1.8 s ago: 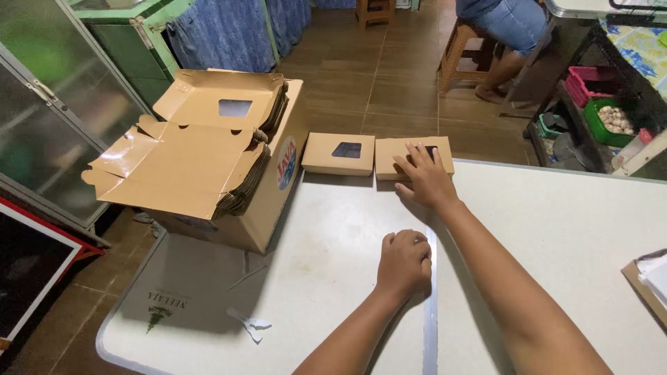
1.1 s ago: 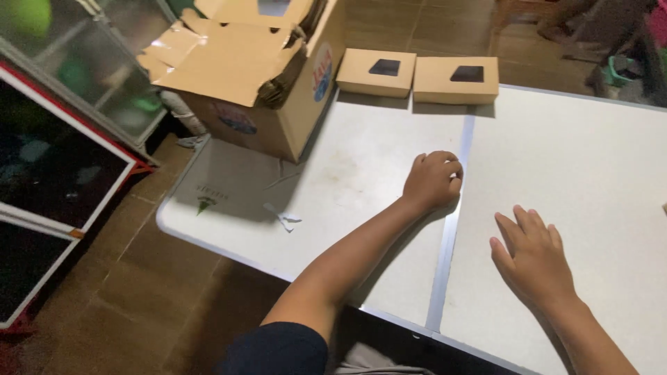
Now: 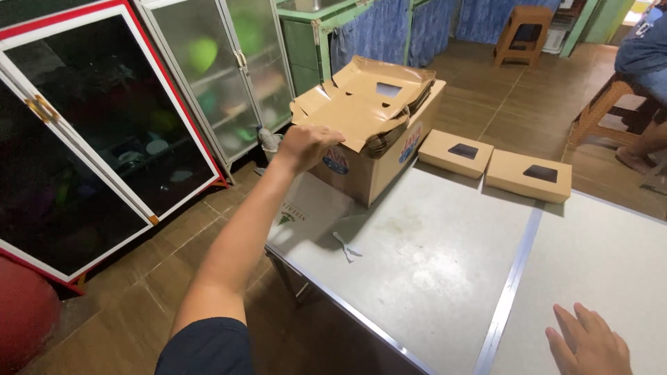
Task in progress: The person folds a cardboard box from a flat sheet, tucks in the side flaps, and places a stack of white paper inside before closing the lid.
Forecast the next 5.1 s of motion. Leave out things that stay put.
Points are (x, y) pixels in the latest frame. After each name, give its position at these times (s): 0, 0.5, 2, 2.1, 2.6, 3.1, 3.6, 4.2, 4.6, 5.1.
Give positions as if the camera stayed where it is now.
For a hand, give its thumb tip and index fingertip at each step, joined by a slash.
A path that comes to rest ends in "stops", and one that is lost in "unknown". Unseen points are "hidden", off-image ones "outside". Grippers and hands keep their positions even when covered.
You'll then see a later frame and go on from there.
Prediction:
flat brown cardboard box blank with window: (362, 102) (360, 91) (535, 252) (534, 251) (515, 250) (496, 260) (488, 258) stops
left hand: (332, 138)/(342, 140) (331, 112)/(338, 107) (513, 323)/(555, 319) (513, 335)/(556, 322) (543, 328)/(573, 299) (540, 317)/(548, 291) (533, 306)/(544, 274) (532, 305)/(544, 274) (532, 304)/(544, 275) (528, 298)/(541, 275)
right hand: (549, 325)/(558, 308) (549, 326)/(558, 308) (560, 335)/(582, 329) (567, 336)/(580, 331) (583, 322)/(584, 324) (584, 323)/(586, 318) (567, 312)/(573, 301) (550, 325)/(550, 309) (562, 336)/(561, 325) (571, 325)/(574, 302)

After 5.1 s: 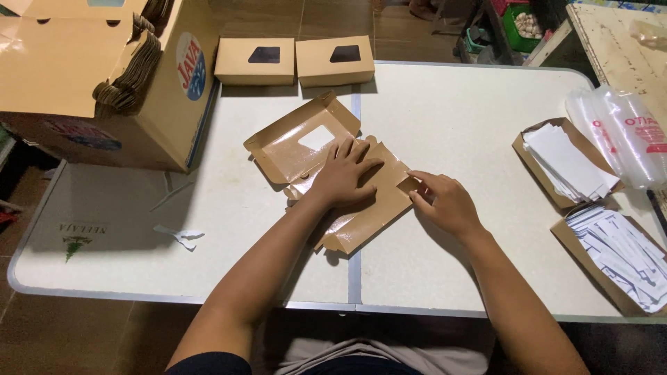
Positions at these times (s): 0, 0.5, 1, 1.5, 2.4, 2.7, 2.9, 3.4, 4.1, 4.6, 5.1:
flat brown cardboard box blank with window: (331, 175) (340, 179) (339, 182) (340, 180) (340, 180) (345, 181) (346, 182) (348, 180) (347, 182) (348, 183) (357, 195)
left hand: (377, 190)/(381, 163) (376, 196)/(389, 152) (365, 184)/(384, 144) (371, 177)/(385, 162) (374, 170)/(384, 163) (364, 174)/(383, 154) (369, 176)/(364, 142) (369, 173)/(358, 144) (361, 165)/(358, 144) (362, 166)/(360, 145) (359, 168)/(358, 150)
right hand: (412, 196)/(409, 175) (433, 196)/(411, 178) (384, 213)/(380, 199) (379, 209)/(380, 182) (390, 206)/(392, 185) (417, 200)/(410, 175) (417, 199)/(409, 174) (379, 175)/(379, 157) (370, 184)/(372, 166) (371, 179)/(380, 168) (396, 181)/(402, 148)

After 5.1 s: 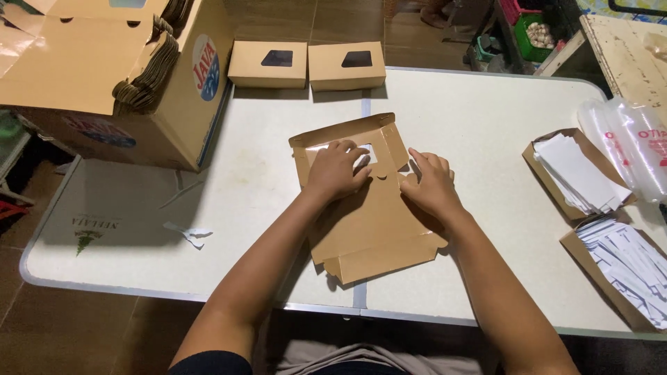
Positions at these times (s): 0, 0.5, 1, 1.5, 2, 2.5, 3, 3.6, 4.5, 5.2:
flat brown cardboard box blank with window: (365, 198) (366, 210) (369, 220) (369, 221) (369, 221) (370, 220) (372, 226) (370, 226) (371, 226) (373, 207)
left hand: (368, 170)/(367, 153) (369, 180)/(359, 147) (380, 192)/(377, 158) (379, 193)/(377, 158) (380, 192)/(377, 157) (379, 191)/(378, 158) (383, 199)/(383, 163) (383, 198)/(383, 162) (373, 190)/(384, 164) (333, 152)/(322, 119)
right hand: (404, 185)/(411, 152) (405, 196)/(393, 156) (374, 196)/(392, 162) (387, 202)/(397, 183) (388, 187)/(399, 172) (423, 185)/(427, 151) (399, 182)/(393, 154) (398, 180)/(399, 165) (401, 177)/(418, 159) (367, 196)/(379, 170)

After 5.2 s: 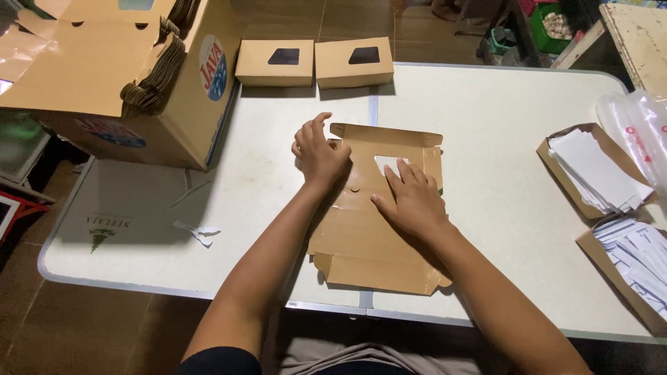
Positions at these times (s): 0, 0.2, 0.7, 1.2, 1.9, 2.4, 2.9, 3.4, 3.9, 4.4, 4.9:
flat brown cardboard box blank with window: (380, 206) (382, 207) (382, 207) (381, 207) (381, 202) (388, 190) (389, 191) (387, 192) (388, 192) (391, 186) (399, 173)
left hand: (340, 151)/(329, 118) (341, 151)/(337, 122) (353, 156)/(359, 138) (353, 155)/(352, 150) (347, 151)/(340, 128) (353, 149)/(345, 130) (366, 171)/(364, 144) (364, 169)/(357, 154) (363, 169)/(345, 170) (343, 151)/(343, 145) (355, 149)/(345, 152)
right hand: (374, 195)/(386, 169) (374, 195)/(386, 169) (376, 196)/(385, 168) (376, 195)/(384, 168) (371, 222)/(377, 176) (379, 209)/(383, 164) (379, 213)/(381, 165) (376, 205)/(380, 166) (376, 205)/(379, 165) (377, 201)/(388, 161) (388, 182)/(407, 156)

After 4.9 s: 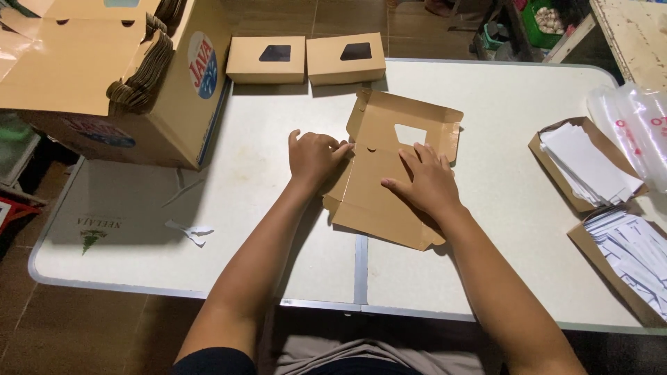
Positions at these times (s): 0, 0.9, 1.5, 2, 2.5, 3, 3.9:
flat brown cardboard box blank with window: (393, 169) (396, 170) (394, 170) (409, 161) (416, 158) (413, 158) (408, 157)
left hand: (349, 146)/(338, 149) (366, 165)/(364, 160) (350, 153)/(346, 145) (353, 155)/(343, 147) (381, 193)/(380, 176) (382, 196)/(376, 169) (342, 182)/(345, 159)
right hand: (382, 179)/(401, 152) (384, 179)/(403, 152) (382, 186)/(398, 153) (393, 176)/(413, 146) stops

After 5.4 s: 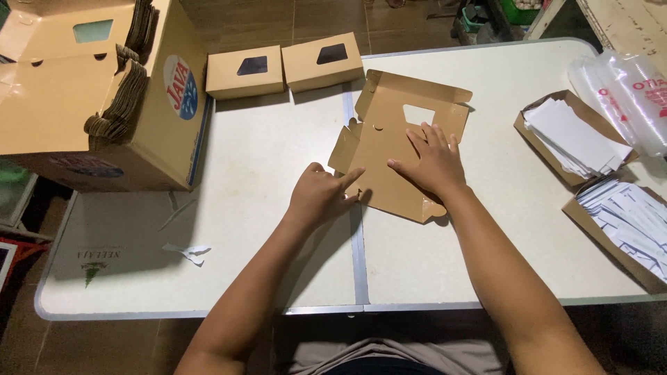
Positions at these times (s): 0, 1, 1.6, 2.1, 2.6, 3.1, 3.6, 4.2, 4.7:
flat brown cardboard box blank with window: (401, 146) (391, 148) (362, 137) (360, 135) (368, 137) (376, 139) (373, 140) (371, 139) (349, 151)
left hand: (352, 198)/(361, 168) (351, 204)/(352, 197) (342, 182)/(332, 176) (346, 183)/(344, 170) (352, 188)/(359, 179) (356, 190)/(364, 181) (354, 187)/(364, 180) (342, 174)/(356, 165) (352, 180)/(355, 178)
right hand: (386, 162)/(407, 134) (394, 154)/(400, 136) (403, 176)/(414, 179) (395, 177)/(399, 162) (354, 192)/(365, 173) (370, 197)/(378, 169) (407, 193)/(410, 164) (417, 191)/(416, 168) (427, 176)/(424, 177)

